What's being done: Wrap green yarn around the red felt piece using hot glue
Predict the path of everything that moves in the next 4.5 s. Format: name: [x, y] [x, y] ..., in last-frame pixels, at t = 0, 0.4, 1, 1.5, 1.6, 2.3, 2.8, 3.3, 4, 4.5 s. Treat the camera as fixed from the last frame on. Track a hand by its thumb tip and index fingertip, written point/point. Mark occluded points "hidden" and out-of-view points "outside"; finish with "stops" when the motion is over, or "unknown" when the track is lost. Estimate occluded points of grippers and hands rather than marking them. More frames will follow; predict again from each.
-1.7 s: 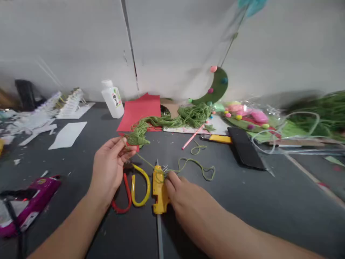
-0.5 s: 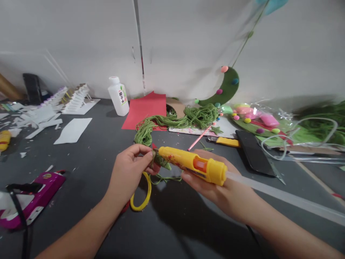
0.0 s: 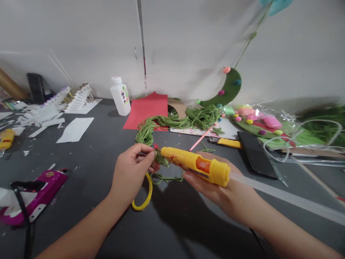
yellow hot glue gun: [196, 165] [196, 165] [195, 166] [194, 166] [194, 166] [194, 165] [179, 224] [175, 183] [178, 207] [178, 207]
red felt star wrapped in green yarn: [160, 158] [160, 158] [160, 158] [160, 159] [160, 159] [160, 159] [146, 142] [172, 130] [172, 145] [163, 145]
loose green yarn strand: [169, 179] [169, 179] [169, 179] [169, 179] [169, 179] [169, 179] [169, 179] [169, 179] [169, 179] [176, 157]
left hand: [156, 153]/[155, 155] [155, 153]/[155, 155] [155, 153]/[155, 155] [155, 153]/[155, 155] [155, 152]/[155, 155] [155, 153]/[155, 155] [143, 138]/[139, 142] [168, 123]/[160, 127] [172, 138]/[165, 142] [161, 140]/[157, 143]
right hand: [182, 173]/[180, 173] [181, 172]/[181, 174] [182, 172]/[186, 182] [181, 171]/[187, 185] [181, 172]/[187, 186] [182, 171]/[190, 183] [183, 226]/[182, 222] [180, 198]/[175, 183] [179, 168]/[187, 163] [171, 161]/[172, 164]

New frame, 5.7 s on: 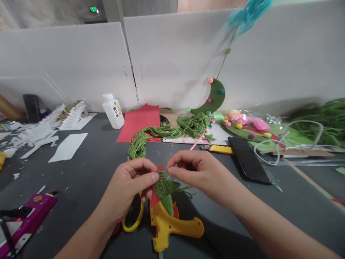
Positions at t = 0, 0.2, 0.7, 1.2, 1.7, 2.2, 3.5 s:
yellow hot glue gun: [167, 226] [167, 226] [167, 226] [167, 226] [167, 226] [167, 226] [161, 223]
red felt star wrapped in green yarn: [163, 191] [164, 193] [160, 213] [168, 207] [161, 183] [156, 167] [141, 158]
loose green yarn strand: [181, 187] [182, 189] [182, 200] [184, 199] [182, 190] [170, 178] [194, 179]
left hand: [159, 173]/[156, 175] [160, 174]/[158, 175] [160, 188]/[159, 188] [165, 181]/[164, 180] [163, 173]/[162, 173] [154, 162]/[153, 163] [140, 153]/[137, 155]
right hand: [169, 169]/[169, 175] [166, 171]/[169, 177] [159, 186]/[166, 181] [164, 180]/[168, 181] [167, 170]/[171, 174] [169, 168]/[169, 173] [166, 195]/[159, 203]

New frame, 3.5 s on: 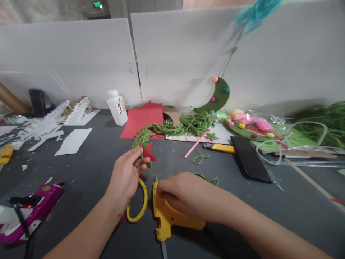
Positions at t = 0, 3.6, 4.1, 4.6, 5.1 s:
yellow hot glue gun: [164, 214] hidden [178, 158] [167, 179] [159, 194]
red felt star wrapped in green yarn: [147, 153] [147, 152] [147, 152] [144, 151] [140, 146]
left hand: [145, 148]/[142, 150] [148, 150]/[147, 153] [148, 149]/[147, 151] [144, 146]/[143, 148] [140, 141]/[137, 144]

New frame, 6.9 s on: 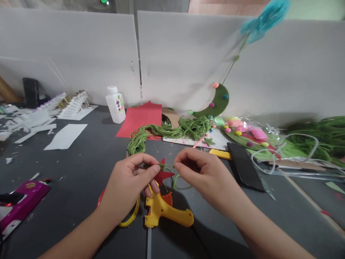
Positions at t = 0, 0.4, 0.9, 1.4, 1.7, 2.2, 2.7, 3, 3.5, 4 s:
red felt star wrapped in green yarn: [161, 173] [165, 178] [165, 196] [161, 182] [161, 186] [160, 185] [162, 182] [164, 183] [152, 159] [142, 148]
loose green yarn strand: [175, 175] [177, 180] [171, 171] [179, 186] [181, 190] [181, 192] [182, 190] [180, 189] [150, 179] [164, 167]
left hand: [161, 164]/[158, 168] [163, 167]/[161, 169] [167, 180]/[165, 185] [164, 165]/[163, 168] [164, 168]/[161, 168] [163, 166]/[159, 163] [163, 167]/[162, 159] [163, 169]/[160, 166] [148, 153]/[145, 154] [137, 147]/[135, 148]
right hand: [176, 164]/[177, 172] [172, 164]/[174, 171] [164, 176]/[167, 174] [172, 168]/[174, 173] [170, 166]/[171, 171] [169, 167]/[171, 172] [169, 165]/[169, 170] [168, 166]/[168, 171] [160, 195]/[150, 200] [171, 185]/[171, 187]

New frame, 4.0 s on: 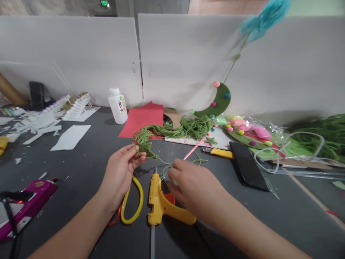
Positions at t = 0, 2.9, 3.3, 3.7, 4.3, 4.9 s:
yellow hot glue gun: [160, 204] [177, 164] [154, 204] [157, 205] stops
red felt star wrapped in green yarn: [144, 147] [144, 152] [140, 146] [152, 156] [162, 171] [165, 179]
loose green yarn strand: [166, 167] [168, 173] [168, 173] [168, 173] [170, 167] [175, 167]
left hand: [140, 147]/[138, 148] [144, 147]/[140, 147] [138, 143]/[134, 143] [152, 151]/[148, 152] [161, 162]/[157, 162] [164, 166]/[161, 167]
right hand: [173, 184]/[173, 186] [172, 179]/[179, 178] [166, 211]/[160, 208] [163, 173]/[165, 174] [170, 170]/[170, 171] [175, 163]/[173, 166]

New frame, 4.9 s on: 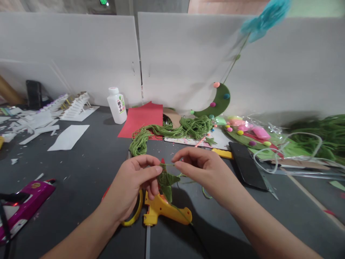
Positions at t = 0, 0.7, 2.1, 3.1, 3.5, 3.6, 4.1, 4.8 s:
red felt star wrapped in green yarn: [165, 180] [172, 199] [164, 177] [171, 190] [165, 187] [164, 187] [167, 186] [168, 189]
loose green yarn strand: [176, 168] [176, 183] [175, 183] [174, 173] [179, 184] [179, 184] [174, 169] [176, 173]
left hand: [165, 167]/[161, 168] [171, 177]/[167, 178] [166, 169]/[166, 174] [172, 175]/[175, 175] [167, 169]/[165, 171] [167, 168]/[164, 170] [168, 168]/[165, 171] [169, 169]/[166, 172]
right hand: [175, 164]/[174, 167] [171, 171]/[175, 174] [176, 168]/[175, 167] [173, 172]/[175, 176] [173, 167]/[172, 172] [174, 167]/[172, 171] [175, 168]/[174, 173] [174, 168]/[171, 167]

